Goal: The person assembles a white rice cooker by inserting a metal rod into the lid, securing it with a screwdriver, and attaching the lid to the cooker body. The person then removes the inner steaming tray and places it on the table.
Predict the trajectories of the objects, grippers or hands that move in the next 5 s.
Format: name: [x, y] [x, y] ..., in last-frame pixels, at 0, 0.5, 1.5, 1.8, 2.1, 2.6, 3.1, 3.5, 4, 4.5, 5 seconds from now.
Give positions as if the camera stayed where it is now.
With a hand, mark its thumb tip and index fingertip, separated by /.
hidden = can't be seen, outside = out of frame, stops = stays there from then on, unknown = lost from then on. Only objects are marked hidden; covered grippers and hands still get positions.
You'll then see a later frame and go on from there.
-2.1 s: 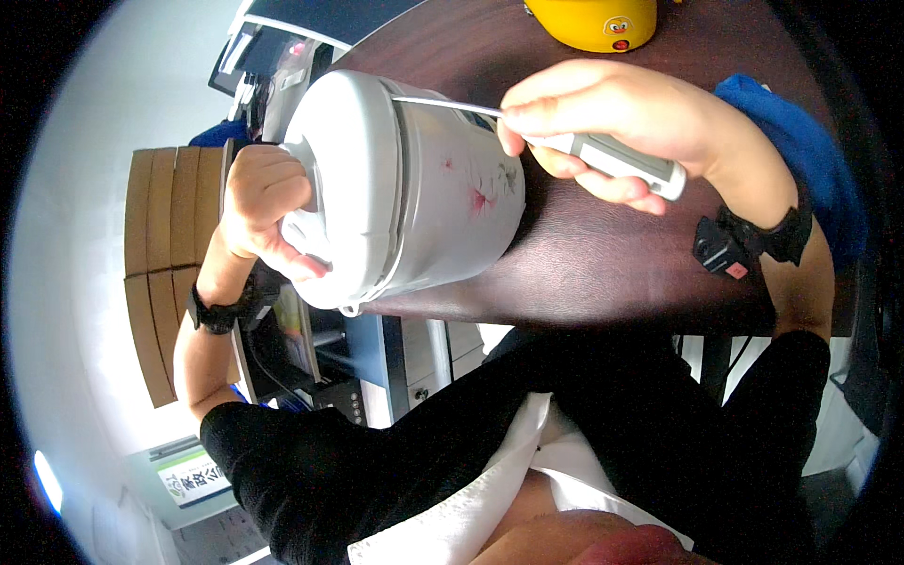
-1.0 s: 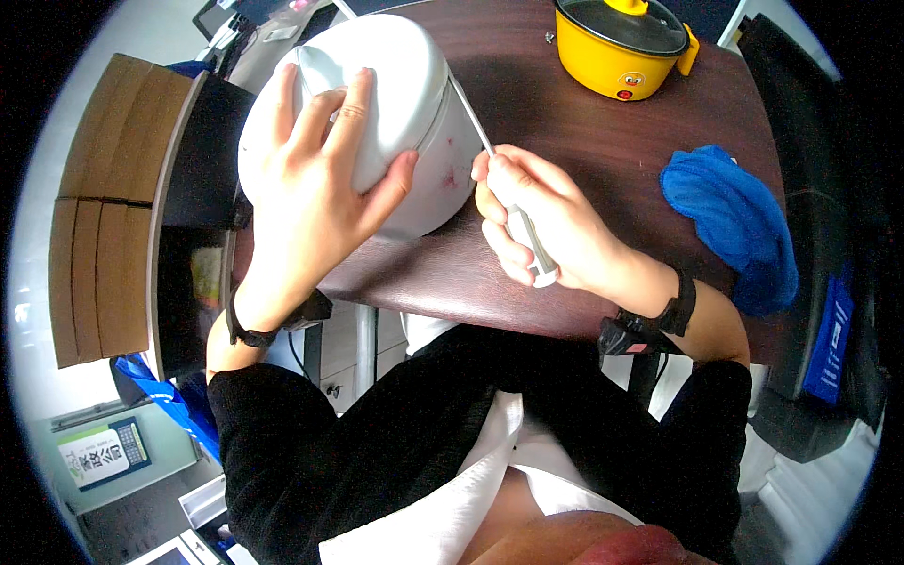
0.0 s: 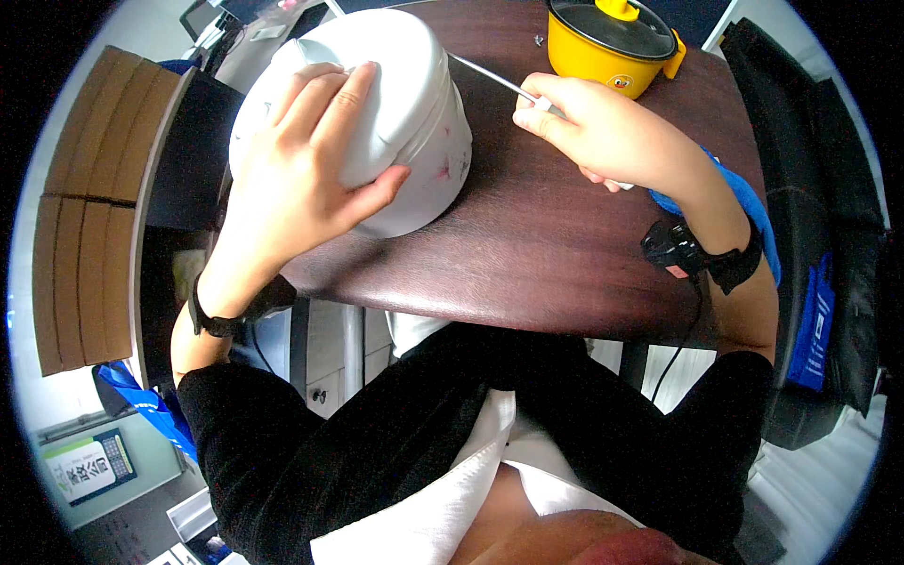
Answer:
white rice cooker with hinged lid: [367, 124] [364, 121] [375, 116] [374, 115] [370, 117] [339, 117] [312, 131] [278, 136] [239, 144] [251, 143] [258, 133]
screwdriver with grey and white handle: [544, 106] [543, 105] [516, 86] [492, 69] [489, 63] [489, 55] [510, 73] [575, 107] hidden hidden hidden
left hand: [386, 159]/[376, 67] [344, 145]/[336, 60] [319, 176]/[304, 118] [314, 172]/[295, 112] [284, 146]/[262, 86] [232, 95]/[222, 44] [183, 69]/[181, 20] [184, 65]/[168, 26] [209, 37]/[194, 4] [198, 22]/[193, 1] outside
right hand: [518, 116]/[532, 124] [523, 120]/[543, 114] [487, 64]/[494, 99] [478, 70]/[499, 85] [478, 73]/[492, 66] [486, 72]/[497, 56] [498, 91]/[516, 78] [562, 118]/[573, 108] [391, 176]/[343, 96] [369, 216]/[312, 159] [354, 235]/[309, 182]

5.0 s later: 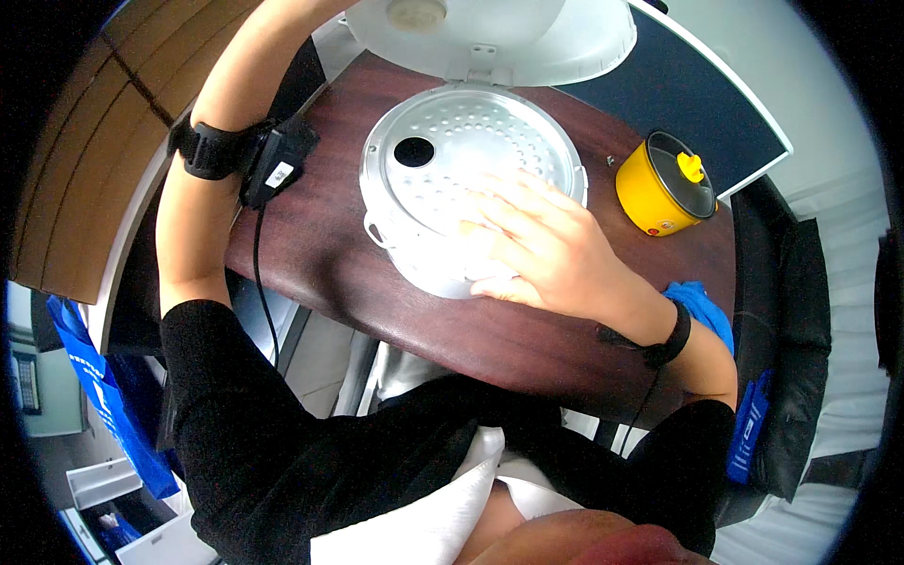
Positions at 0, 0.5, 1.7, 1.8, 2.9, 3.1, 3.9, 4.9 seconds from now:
white rice cooker with hinged lid: [473, 162] [478, 162] [475, 154] [473, 154] [473, 166] [482, 166] [522, 183] [535, 208]
left hand: outside outside [410, 56]/[414, 0] [409, 53]/outside [403, 89]/[417, 37] [406, 85]/[425, 45] [499, 112]/[475, 64] [535, 246]/[460, 133]

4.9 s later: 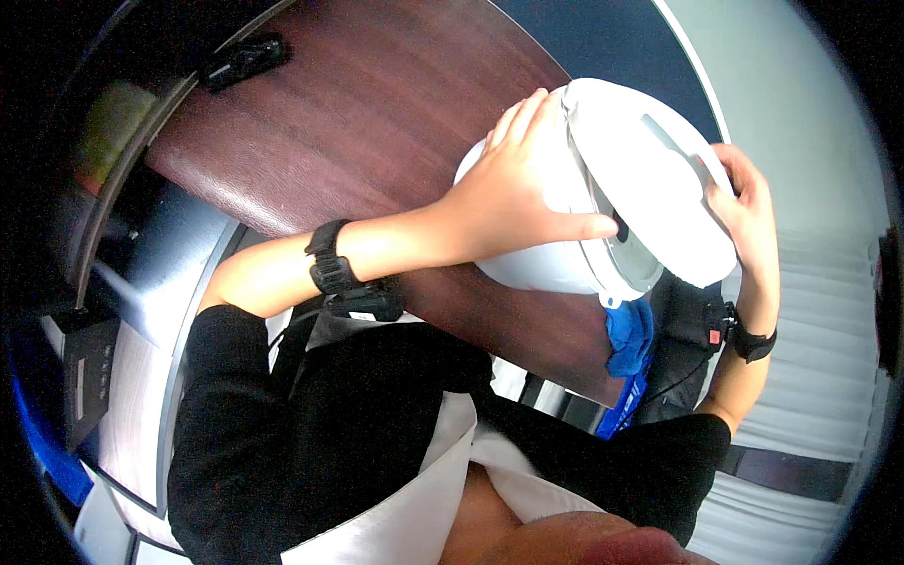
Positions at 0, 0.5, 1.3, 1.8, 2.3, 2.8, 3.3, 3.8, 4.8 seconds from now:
white rice cooker with hinged lid: [593, 198] [594, 203] [599, 209] [620, 213] [615, 209] [585, 186] [577, 147] [615, 162] [621, 148]
screwdriver with grey and white handle: hidden hidden hidden hidden hidden [613, 261] [638, 173] [641, 180] [582, 249]
left hand: [596, 235]/[549, 97] [584, 225]/[534, 110] [575, 269]/[543, 126] [568, 238]/[553, 98] [539, 205]/[609, 94] [523, 198]/[567, 69] [572, 213]/[582, 80] [538, 168]/[635, 113] [608, 175]/[649, 128]
right hand: [706, 187]/[696, 160] [692, 162]/[694, 172] [686, 185]/[687, 182] [756, 216]/[764, 182] [592, 245]/[605, 225] [615, 270]/[603, 273] [640, 169]/[628, 151] [636, 181]/[624, 176] [592, 264]/[591, 260]

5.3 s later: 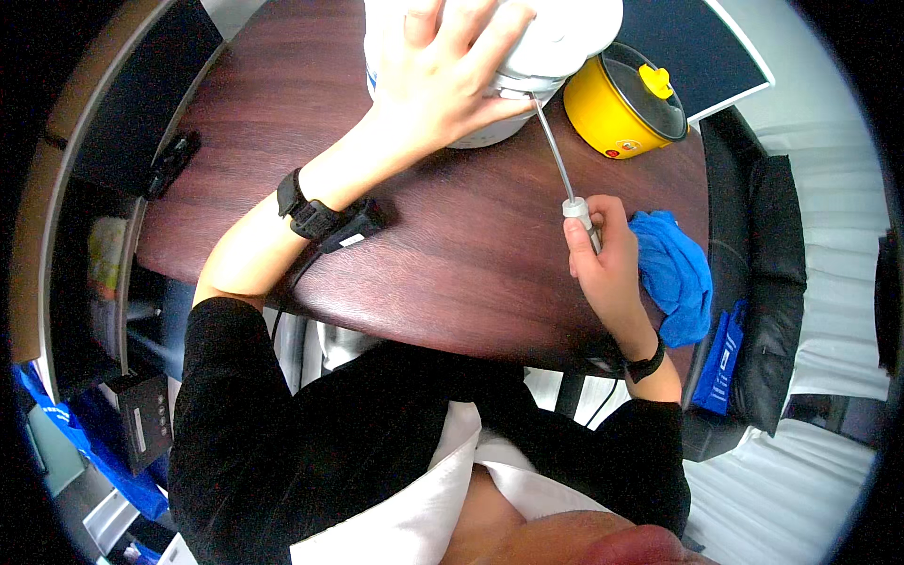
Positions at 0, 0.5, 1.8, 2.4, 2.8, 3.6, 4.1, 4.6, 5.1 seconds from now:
white rice cooker with hinged lid: [487, 56] [485, 58] [490, 52] [475, 47] [473, 54] [462, 38] [463, 29] [457, 33] [455, 34]
screwdriver with grey and white handle: [573, 206] [571, 211] [568, 208] [599, 199] [564, 212] [585, 191] [598, 180] [599, 174] [575, 188]
left hand: [524, 95]/[522, 9] [527, 93]/[522, 8] [473, 77]/outside [475, 59]/[448, 0] [474, 55]/outside [483, 53]/[445, 4] [479, 49]/outside stops
right hand: [566, 222]/[581, 215] [574, 214]/[557, 228] [569, 207]/[553, 231] [581, 204]/[596, 207] [574, 201]/[546, 232] [597, 173]/[572, 210] [587, 182]/[591, 191] [577, 176]/[600, 181] [576, 181]/[561, 213]

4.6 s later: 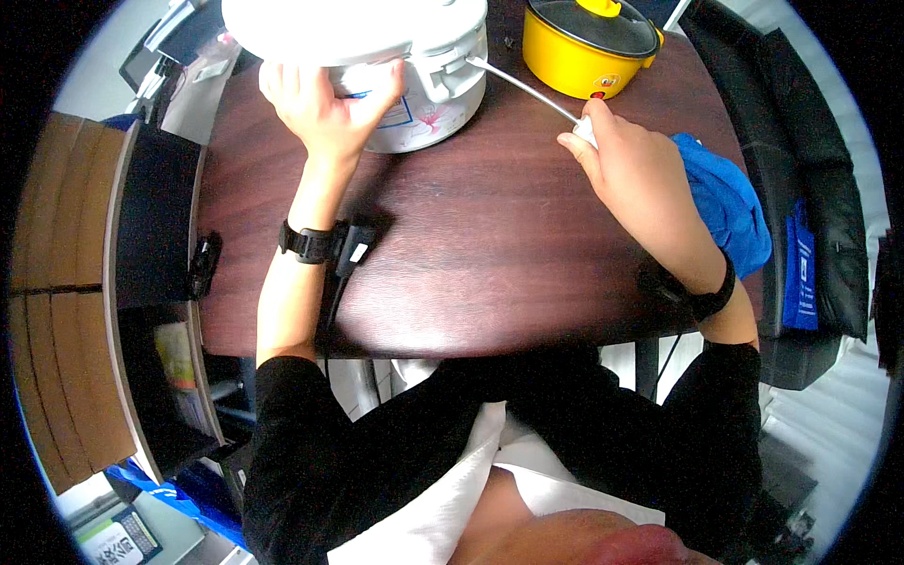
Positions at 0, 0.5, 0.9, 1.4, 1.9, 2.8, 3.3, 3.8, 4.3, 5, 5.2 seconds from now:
screwdriver with grey and white handle: [582, 127] [561, 152] [558, 145] [566, 141] [566, 143] [568, 139] [586, 120] [566, 147] [573, 136] [576, 113] [559, 136]
right hand: [560, 139]/[588, 134] [557, 145]/[560, 182] [559, 135]/[559, 175] [566, 132]/[567, 171] [565, 133]/[568, 171] [567, 132]/[571, 169] [568, 126]/[594, 116] [565, 125]/[567, 176] [557, 140]/[573, 156] [553, 120]/[583, 117] [554, 125]/[564, 162]

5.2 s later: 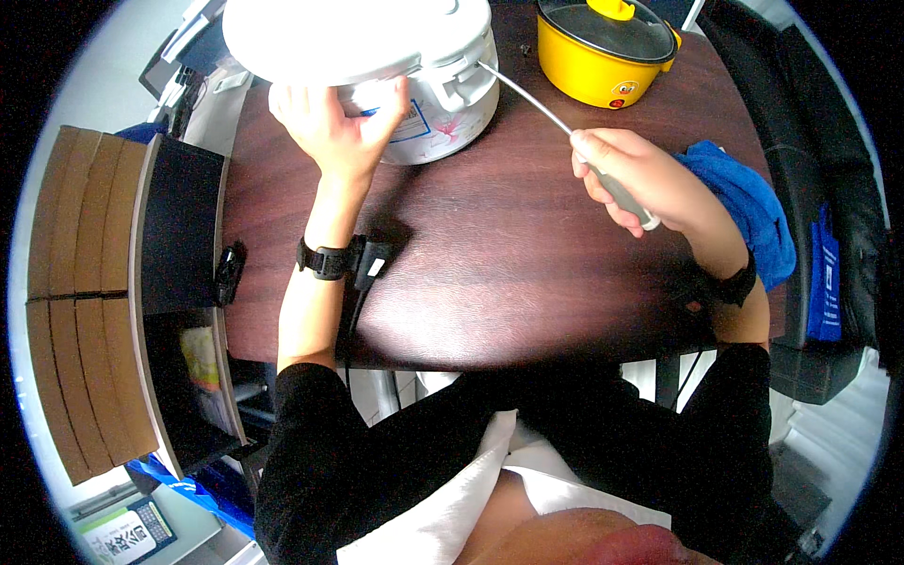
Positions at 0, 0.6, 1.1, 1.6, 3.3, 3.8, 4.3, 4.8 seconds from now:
screwdriver with grey and white handle: [579, 144] [606, 109] [589, 143] [581, 142] [591, 123] [586, 127] [582, 131] [586, 124]
right hand: [573, 134]/[586, 172] [584, 119]/[609, 104] [584, 130]/[593, 175] [577, 132]/[586, 176] [585, 118]/[598, 156] unknown

